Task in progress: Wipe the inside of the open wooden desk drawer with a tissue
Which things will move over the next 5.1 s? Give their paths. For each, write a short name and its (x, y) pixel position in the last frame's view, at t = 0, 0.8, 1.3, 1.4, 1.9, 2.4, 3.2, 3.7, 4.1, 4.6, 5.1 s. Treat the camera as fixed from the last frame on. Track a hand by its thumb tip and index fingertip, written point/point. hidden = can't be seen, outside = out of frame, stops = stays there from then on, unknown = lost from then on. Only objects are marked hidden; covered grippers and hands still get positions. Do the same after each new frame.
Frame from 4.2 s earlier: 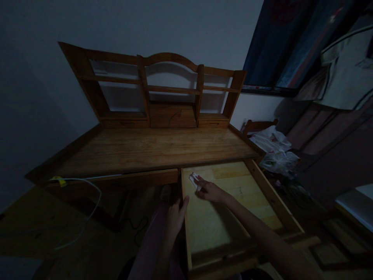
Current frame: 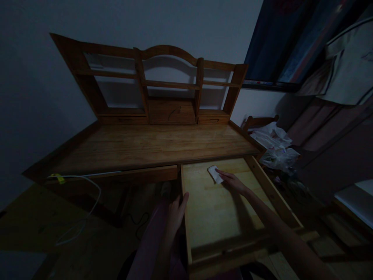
white tissue: (215, 174) (214, 176) (211, 175) (211, 174) (212, 176) (239, 177) (195, 182) (211, 185) (245, 179) (224, 181) (188, 181)
right hand: (221, 176)/(217, 171) (220, 180)/(215, 171) (213, 183)/(209, 171) (213, 183)/(209, 171) (213, 186)/(210, 173) (240, 186)/(238, 174) (199, 194)/(194, 181) (217, 192)/(211, 181) (247, 187)/(243, 177) (221, 194)/(216, 188) (188, 193)/(184, 180)

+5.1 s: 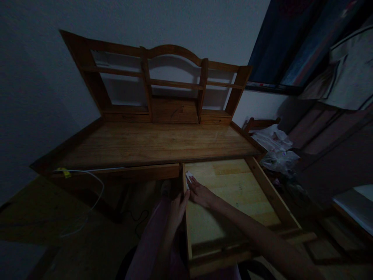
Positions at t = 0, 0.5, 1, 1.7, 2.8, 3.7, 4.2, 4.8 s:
white tissue: (189, 179) (190, 181) (189, 183) (191, 191) (192, 212) (192, 212) (194, 186) (195, 195)
right hand: (189, 191)/(186, 178) (192, 192)/(185, 181) (193, 195)/(186, 182) (194, 202)/(187, 193) (197, 224)/(191, 217) (197, 220)/(190, 213) (197, 202)/(191, 192) (195, 209)/(188, 204)

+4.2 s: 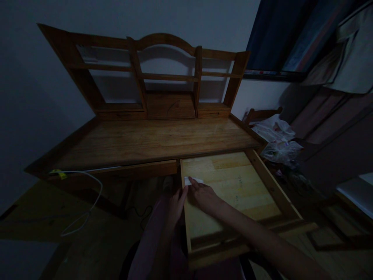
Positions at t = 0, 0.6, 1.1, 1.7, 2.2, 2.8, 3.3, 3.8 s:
white tissue: (192, 181) (193, 190) (194, 204) (223, 179) (251, 176) (260, 184) hidden hidden
right hand: (195, 197)/(189, 188) (193, 204)/(187, 199) (198, 220)/(193, 217) (230, 190)/(220, 178) (256, 184)/(250, 174) (262, 189)/(259, 185) unknown

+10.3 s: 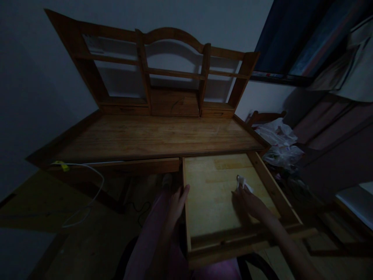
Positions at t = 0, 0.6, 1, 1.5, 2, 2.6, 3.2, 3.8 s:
white tissue: (224, 189) (194, 199) (209, 192) (253, 180) (239, 186) (219, 194) (195, 202) (195, 204)

